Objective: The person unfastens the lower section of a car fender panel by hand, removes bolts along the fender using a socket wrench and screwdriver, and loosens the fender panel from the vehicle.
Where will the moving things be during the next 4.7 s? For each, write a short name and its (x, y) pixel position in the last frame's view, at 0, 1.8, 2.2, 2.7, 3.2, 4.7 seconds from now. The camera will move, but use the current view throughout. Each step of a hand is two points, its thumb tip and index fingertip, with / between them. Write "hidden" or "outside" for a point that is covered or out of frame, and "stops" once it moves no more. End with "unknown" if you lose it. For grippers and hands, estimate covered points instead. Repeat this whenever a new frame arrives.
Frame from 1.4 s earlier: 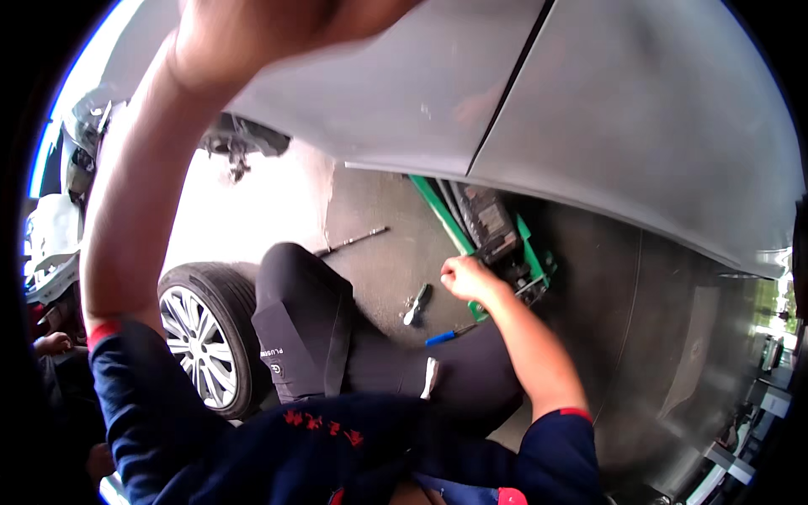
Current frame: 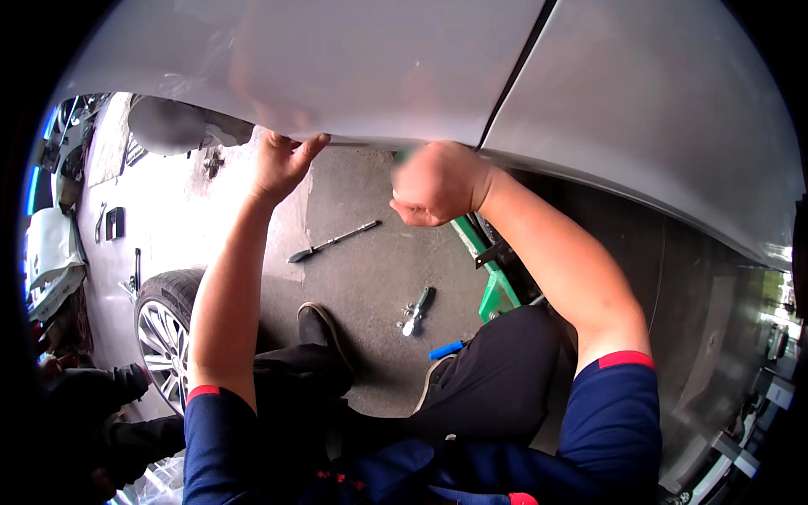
left hand: (326, 136)/(321, 129) (299, 143)/(300, 137) (294, 136)/(297, 132) (299, 138)/(306, 128) (303, 141)/(307, 132) (326, 137)/(326, 126)
right hand: (400, 203)/(427, 196) (448, 154)/(438, 167) (444, 144)/(430, 171) (454, 137)/(436, 158) (445, 131)/(421, 144) (385, 164)/(426, 175)

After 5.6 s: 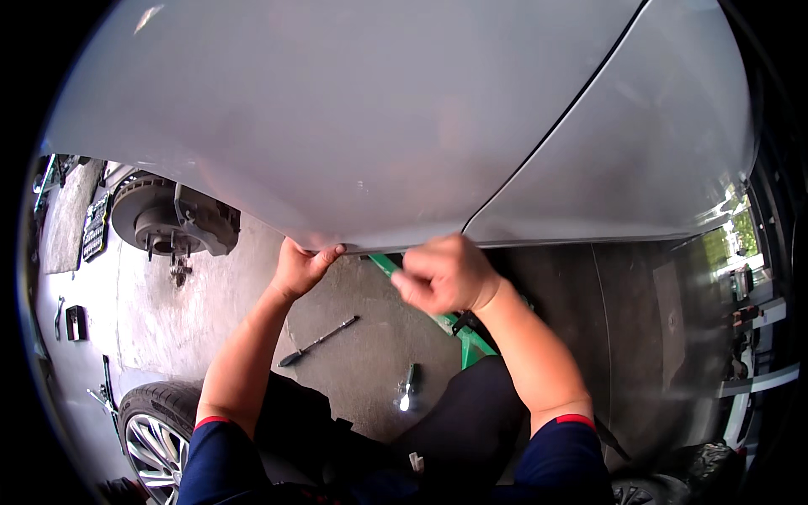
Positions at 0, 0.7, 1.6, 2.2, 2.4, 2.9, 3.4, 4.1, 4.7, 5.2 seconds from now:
left hand: (341, 247)/(336, 238) (330, 251)/(320, 244) (325, 249)/(315, 245) (324, 242)/(317, 235) (308, 244)/(305, 236) (289, 245)/(290, 244) (302, 267)/(299, 250) unknown
right hand: (404, 274)/(436, 276) (410, 288)/(435, 282) (413, 302)/(431, 290) (392, 311)/(412, 304) (390, 315)/(405, 317) (379, 354)/(382, 347) (422, 349)/(424, 345) unknown

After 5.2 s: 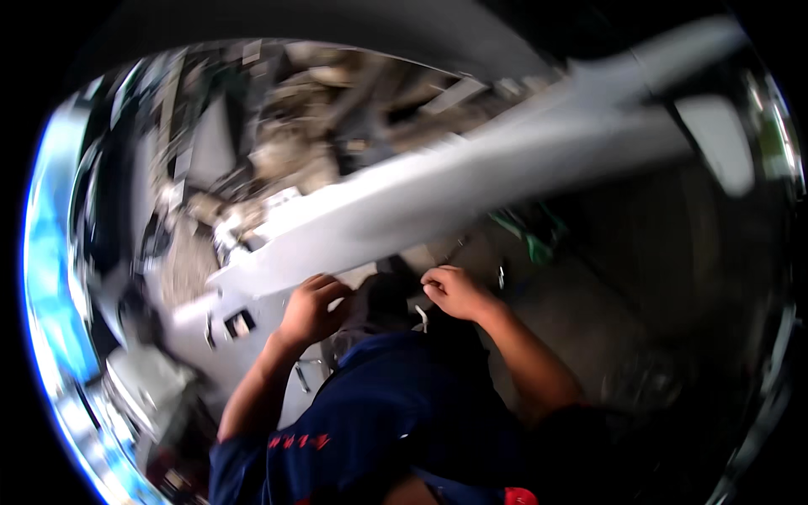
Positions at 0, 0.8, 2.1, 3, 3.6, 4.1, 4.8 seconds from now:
black-handled socket screwdriver: (447, 258) (447, 258) (447, 258) (442, 262) (468, 288) (490, 298) (495, 301)
long steel socket: (463, 240) (463, 240) (463, 240) (463, 240) (470, 257) (473, 265) (479, 276)
left hand: (348, 298)/(352, 296) (420, 316)/(416, 317) (435, 324)/(434, 328) (430, 268)/(433, 273) (482, 258)/(470, 263) (479, 231)/(476, 238) (483, 265)/(489, 274)
right hand: (430, 285)/(431, 282) (482, 308)/(480, 310) (492, 273)/(495, 271) (442, 256)/(443, 264) (470, 283)/(464, 288) (493, 299)/(488, 304) (493, 282)/(493, 283)

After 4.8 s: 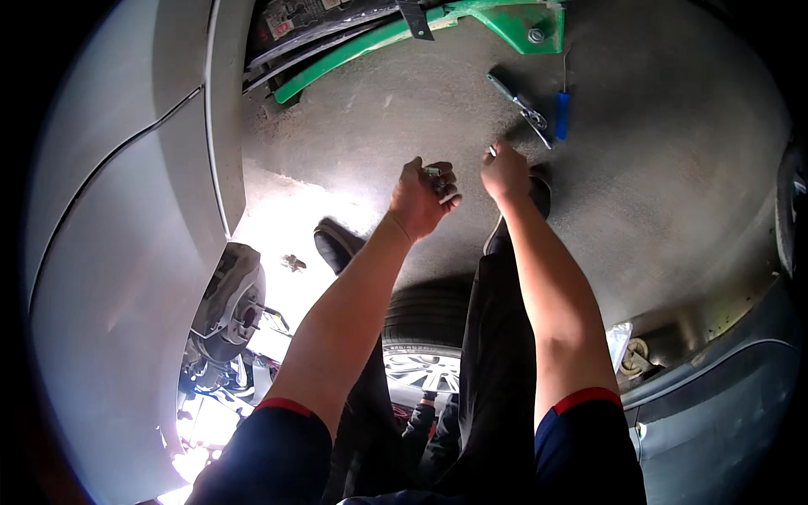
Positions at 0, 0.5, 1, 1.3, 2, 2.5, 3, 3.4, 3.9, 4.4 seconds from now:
black-handled socket screwdriver: (488, 239) (491, 257) (470, 251) (471, 321) hidden outside hidden hidden hidden hidden
long steel socket: (436, 181) (435, 183) hidden hidden hidden outside hidden hidden hidden hidden
small metal bit socket: (492, 150) (471, 174) (430, 220) hidden hidden hidden hidden hidden hidden hidden
left hand: (421, 159)/(447, 168) (430, 164)/(442, 189) (429, 180)/(444, 215) (414, 225)/(450, 275) unknown
right hand: (485, 155)/(488, 154) (477, 228)/(475, 215) (469, 274)/(471, 250) (472, 356)/(483, 320) unknown

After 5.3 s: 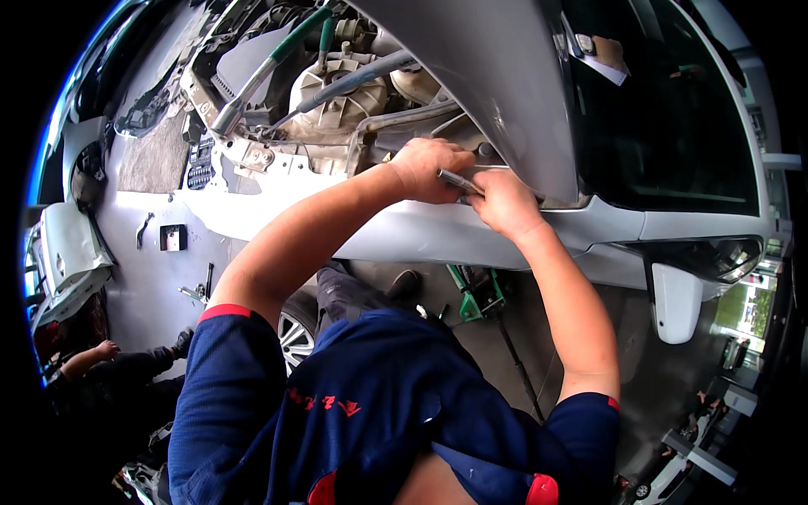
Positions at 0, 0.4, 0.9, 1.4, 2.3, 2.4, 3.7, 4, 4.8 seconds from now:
long steel socket: (454, 181) (462, 176) (454, 179) (446, 188) (448, 187) (448, 187) (453, 184) (449, 185) (470, 197)
left hand: (458, 188)/(462, 171) (461, 190)/(470, 178) (458, 184)/(462, 172) (464, 185)/(462, 170) (467, 184)/(464, 167) (466, 184)/(465, 168) (467, 183)/(478, 169) stops
right hand: (469, 200)/(481, 196) (473, 198)/(482, 192) (470, 200)/(471, 191) (477, 196)/(471, 195) (480, 191)/(477, 191) (479, 192)/(476, 192) (476, 194)/(479, 188) (478, 204)/(480, 196) (496, 224)/(495, 220)

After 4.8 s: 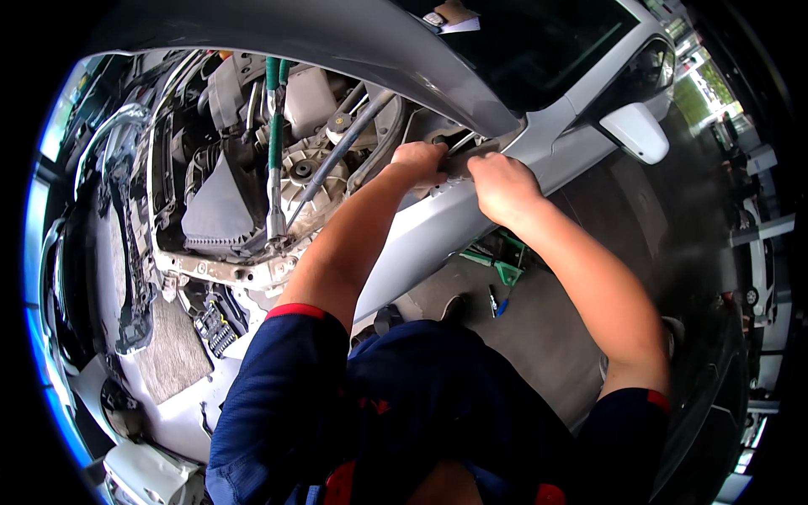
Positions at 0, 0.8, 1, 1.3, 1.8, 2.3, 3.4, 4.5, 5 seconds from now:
right hand: (486, 179)/(483, 178) (470, 165)/(467, 163) (471, 166)/(469, 163) (459, 154)/(459, 147) (450, 154)/(456, 147) (444, 141)/(449, 121) (443, 140)/(451, 109) (447, 144)/(449, 118) (447, 143)/(449, 116)

